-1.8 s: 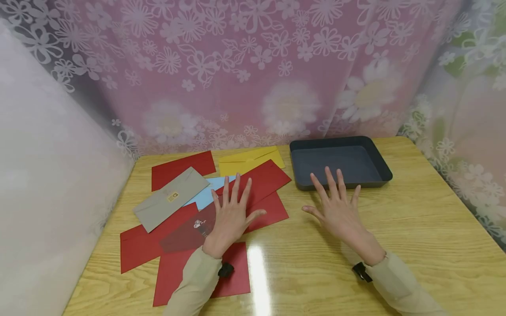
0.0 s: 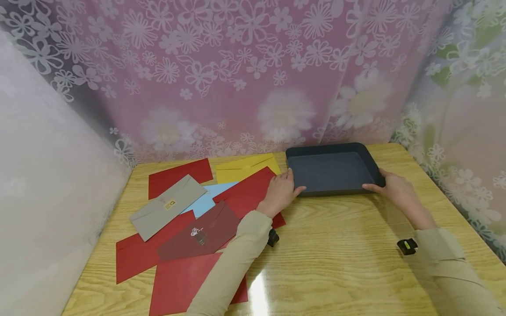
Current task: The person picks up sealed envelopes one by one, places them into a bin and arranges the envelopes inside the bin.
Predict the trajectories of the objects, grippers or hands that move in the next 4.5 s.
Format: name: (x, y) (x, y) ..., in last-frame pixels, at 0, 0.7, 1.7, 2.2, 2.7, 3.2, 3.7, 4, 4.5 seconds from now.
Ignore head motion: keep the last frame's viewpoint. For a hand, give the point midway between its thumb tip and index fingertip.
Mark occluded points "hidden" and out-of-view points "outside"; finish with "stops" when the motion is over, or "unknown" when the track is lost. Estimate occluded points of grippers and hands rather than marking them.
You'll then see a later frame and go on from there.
dark gray rectangular tray: (334, 169) (335, 172) (339, 182) (340, 188) (341, 193) (341, 196) (338, 199) (337, 201) (335, 202)
left hand: (303, 178) (304, 183) (306, 194) (305, 200) (305, 207) (305, 211) (302, 215) (300, 217) (298, 218)
right hand: (376, 177) (377, 180) (383, 191) (385, 198) (386, 204) (387, 208) (385, 210) (383, 212) (382, 213)

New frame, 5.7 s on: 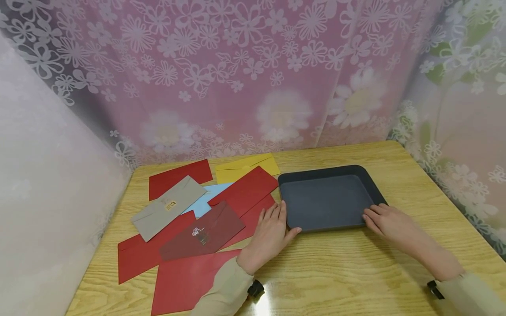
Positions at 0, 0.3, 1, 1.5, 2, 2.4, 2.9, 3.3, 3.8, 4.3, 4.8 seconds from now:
red envelope: (198, 282) (198, 282) (198, 282) (198, 282) (202, 280) (203, 278) (210, 272) (223, 240) (253, 213) (296, 188) (329, 188)
left hand: (297, 215) (296, 213) (240, 202) (210, 241) (199, 268) (197, 270) (202, 251) (213, 222) (243, 197) (286, 171) (314, 175)

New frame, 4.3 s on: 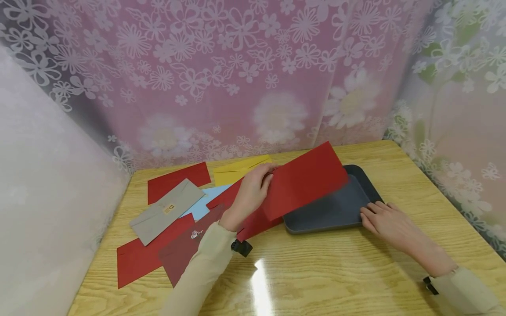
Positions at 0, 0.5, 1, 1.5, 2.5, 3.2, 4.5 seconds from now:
red envelope: (293, 189) (326, 187) (324, 203) (322, 205) (322, 212) stops
maroon envelope with flower emblem: (191, 246) (191, 246) (191, 246) (191, 246) (191, 246) (191, 246) (201, 244)
left hand: (283, 172) (310, 176) (313, 186) (314, 194) (297, 183) (249, 186) (198, 238)

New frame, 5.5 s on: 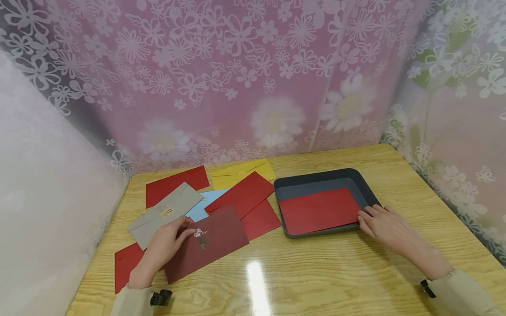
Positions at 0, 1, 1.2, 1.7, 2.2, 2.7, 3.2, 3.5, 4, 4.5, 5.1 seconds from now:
maroon envelope with flower emblem: (205, 244) (234, 208) (245, 200) (280, 189) (318, 190) (321, 205) (321, 210) stops
left hand: (201, 228) (224, 191) (238, 184) (273, 172) (308, 174) (316, 189) (313, 195) (311, 198) (299, 182) (267, 179) (233, 191)

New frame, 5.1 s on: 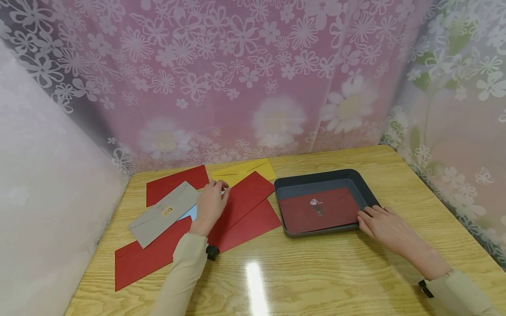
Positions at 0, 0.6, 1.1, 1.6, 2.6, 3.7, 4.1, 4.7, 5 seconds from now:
red envelope: (241, 200) (242, 200) (243, 199) (241, 196) (275, 173) (321, 206) (320, 210) stops
left hand: (234, 190) (232, 201) (232, 203) (225, 186) (257, 164) (308, 191) (305, 197) (292, 180) (264, 177)

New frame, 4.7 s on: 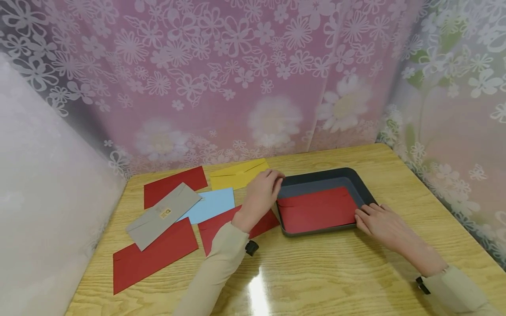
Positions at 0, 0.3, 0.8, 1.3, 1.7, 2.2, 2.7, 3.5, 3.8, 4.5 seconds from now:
red envelope: (220, 226) (220, 226) (220, 226) (220, 226) (239, 227) (240, 226) (236, 223) (247, 191) (271, 186) (321, 194)
left hand: (289, 180) (261, 177) (233, 195) (232, 215) (234, 222) (235, 220) (232, 209) (239, 178) (264, 170) (311, 177)

